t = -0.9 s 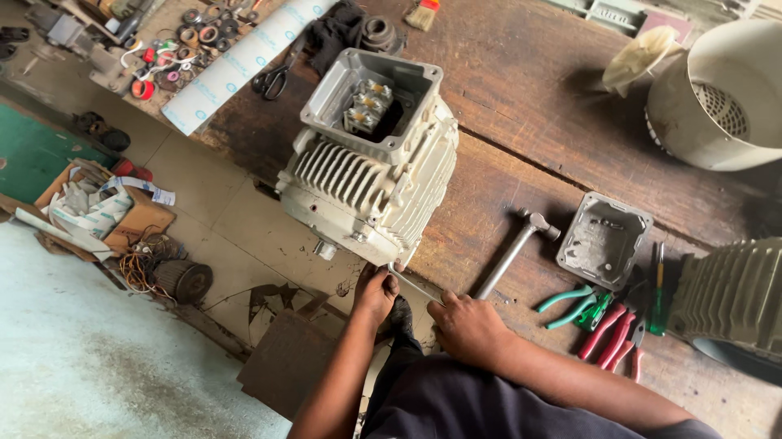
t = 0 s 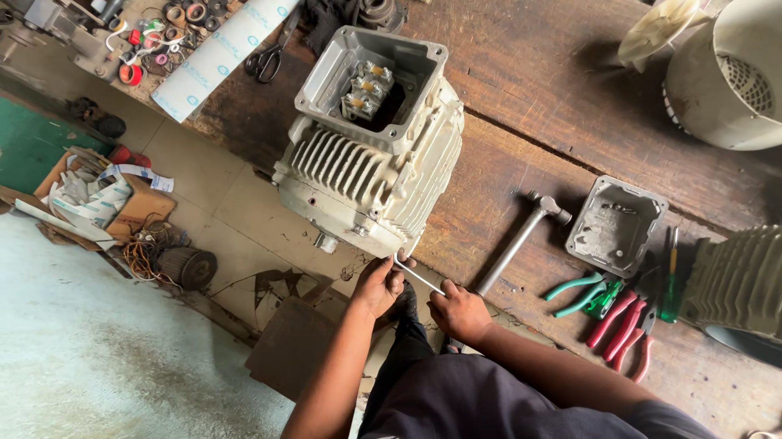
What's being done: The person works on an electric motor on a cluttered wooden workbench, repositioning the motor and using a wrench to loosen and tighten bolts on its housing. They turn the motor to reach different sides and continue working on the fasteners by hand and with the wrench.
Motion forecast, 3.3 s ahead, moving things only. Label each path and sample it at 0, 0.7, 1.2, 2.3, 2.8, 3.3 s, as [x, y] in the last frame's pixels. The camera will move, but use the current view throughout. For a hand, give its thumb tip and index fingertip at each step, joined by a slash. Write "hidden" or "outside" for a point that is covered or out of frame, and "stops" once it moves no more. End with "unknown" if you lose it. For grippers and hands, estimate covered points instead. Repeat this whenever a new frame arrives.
silver L-shaped wrench: [423, 280] [437, 288] [435, 288] [420, 285] [425, 316] [398, 261]
left hand: [389, 252]/[400, 256] [390, 252]/[402, 256] [389, 251]/[401, 255] [393, 248]/[403, 249] [367, 287]/[376, 281] [367, 258]/[362, 244]
right hand: [428, 307]/[432, 298] [465, 316]/[469, 329] [460, 304]/[460, 326] [418, 291]/[420, 270] [479, 351]/[468, 315] [384, 283]/[396, 277]

